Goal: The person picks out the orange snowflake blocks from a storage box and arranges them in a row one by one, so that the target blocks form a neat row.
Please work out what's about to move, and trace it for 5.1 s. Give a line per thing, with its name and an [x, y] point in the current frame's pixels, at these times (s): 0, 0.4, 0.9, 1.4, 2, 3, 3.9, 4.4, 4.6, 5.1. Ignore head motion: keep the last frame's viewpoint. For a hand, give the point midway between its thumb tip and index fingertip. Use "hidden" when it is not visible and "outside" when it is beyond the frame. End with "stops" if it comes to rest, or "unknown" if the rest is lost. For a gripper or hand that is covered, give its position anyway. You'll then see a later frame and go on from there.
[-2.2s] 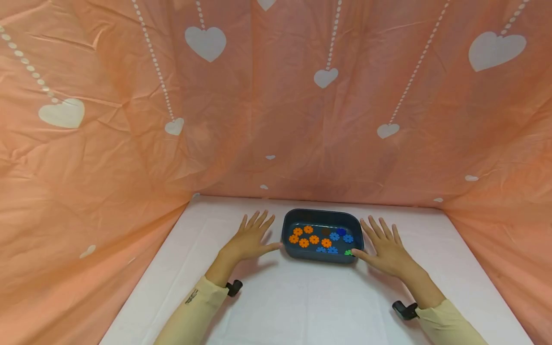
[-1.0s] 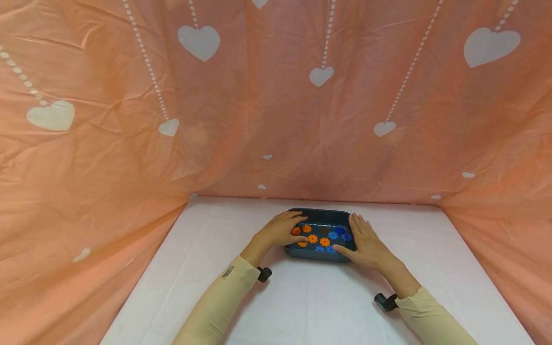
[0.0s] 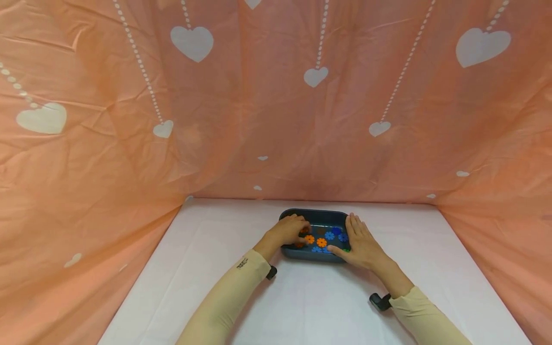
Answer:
orange snowflake block: [310, 240] [310, 240] [310, 240] [311, 236] [302, 230] [269, 227] [262, 240] stops
left hand: [307, 240] [307, 240] [306, 242] [308, 239] [298, 233] [263, 230] [257, 243] [259, 241] [265, 235] [283, 230]

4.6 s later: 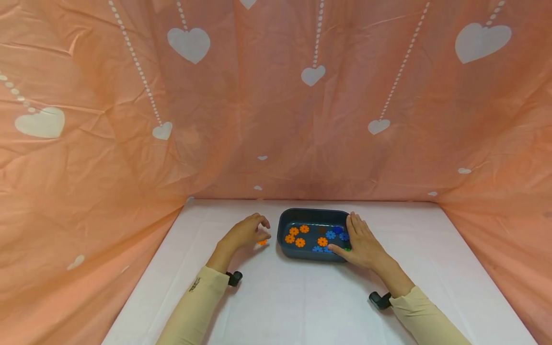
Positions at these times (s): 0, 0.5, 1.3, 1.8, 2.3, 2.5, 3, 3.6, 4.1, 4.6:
orange snowflake block: [300, 242] [300, 242] [300, 242] [300, 242] [300, 242] [300, 243] [301, 239] [295, 232] [278, 229] [262, 231]
left hand: [265, 234] [283, 230] [297, 239] [298, 242] [298, 244] [297, 244] [298, 241] [291, 234] [274, 231] [258, 235]

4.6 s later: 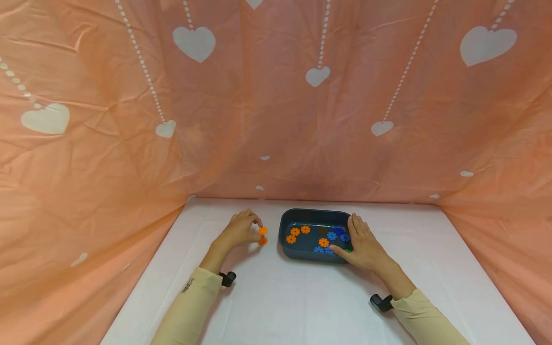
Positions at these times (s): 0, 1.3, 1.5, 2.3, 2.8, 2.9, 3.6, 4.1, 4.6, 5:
orange snowflake block: [263, 231] [253, 240] [253, 240] hidden hidden hidden hidden [253, 241] stops
left hand: [259, 234] [249, 244] [249, 243] [257, 236] [275, 227] [278, 227] [292, 229] [292, 232] stops

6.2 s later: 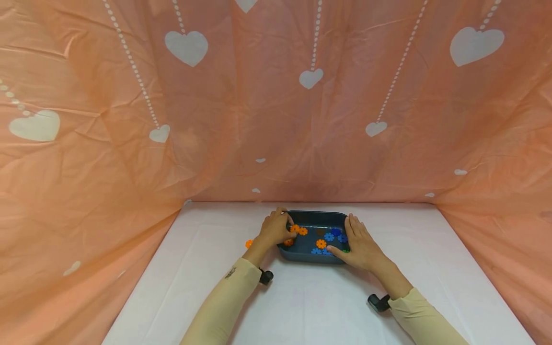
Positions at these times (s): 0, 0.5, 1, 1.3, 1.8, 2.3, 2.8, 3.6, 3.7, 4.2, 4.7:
orange snowflake block: [295, 229] [290, 225] [277, 224] [266, 227] [250, 235] [241, 242] stops
left hand: [291, 232] [286, 228] [273, 226] [261, 229] [246, 238] [238, 245] [236, 248] [238, 244] [240, 242] [259, 230] [279, 230]

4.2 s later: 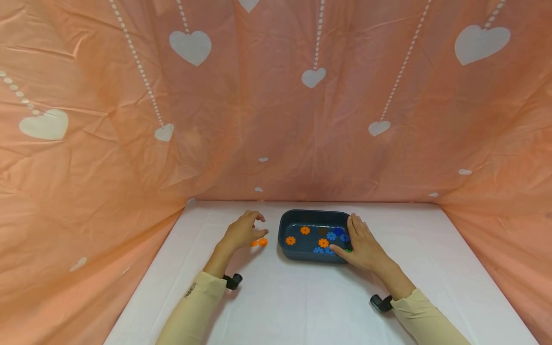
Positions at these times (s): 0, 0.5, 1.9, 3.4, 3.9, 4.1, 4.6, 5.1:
orange snowflake block: [291, 241] [291, 241] [291, 241] [294, 236] [291, 228] [287, 225] [271, 224] [254, 228]
left hand: [262, 228] [281, 228] [288, 242] [290, 239] [288, 232] [283, 228] [267, 227] [249, 231]

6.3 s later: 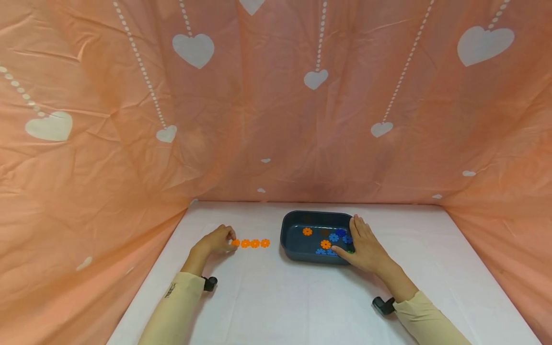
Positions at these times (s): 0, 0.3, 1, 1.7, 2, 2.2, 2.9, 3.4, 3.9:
left hand: [232, 246] [232, 245] [241, 236] [275, 226] [288, 227] [293, 228] [302, 232] stops

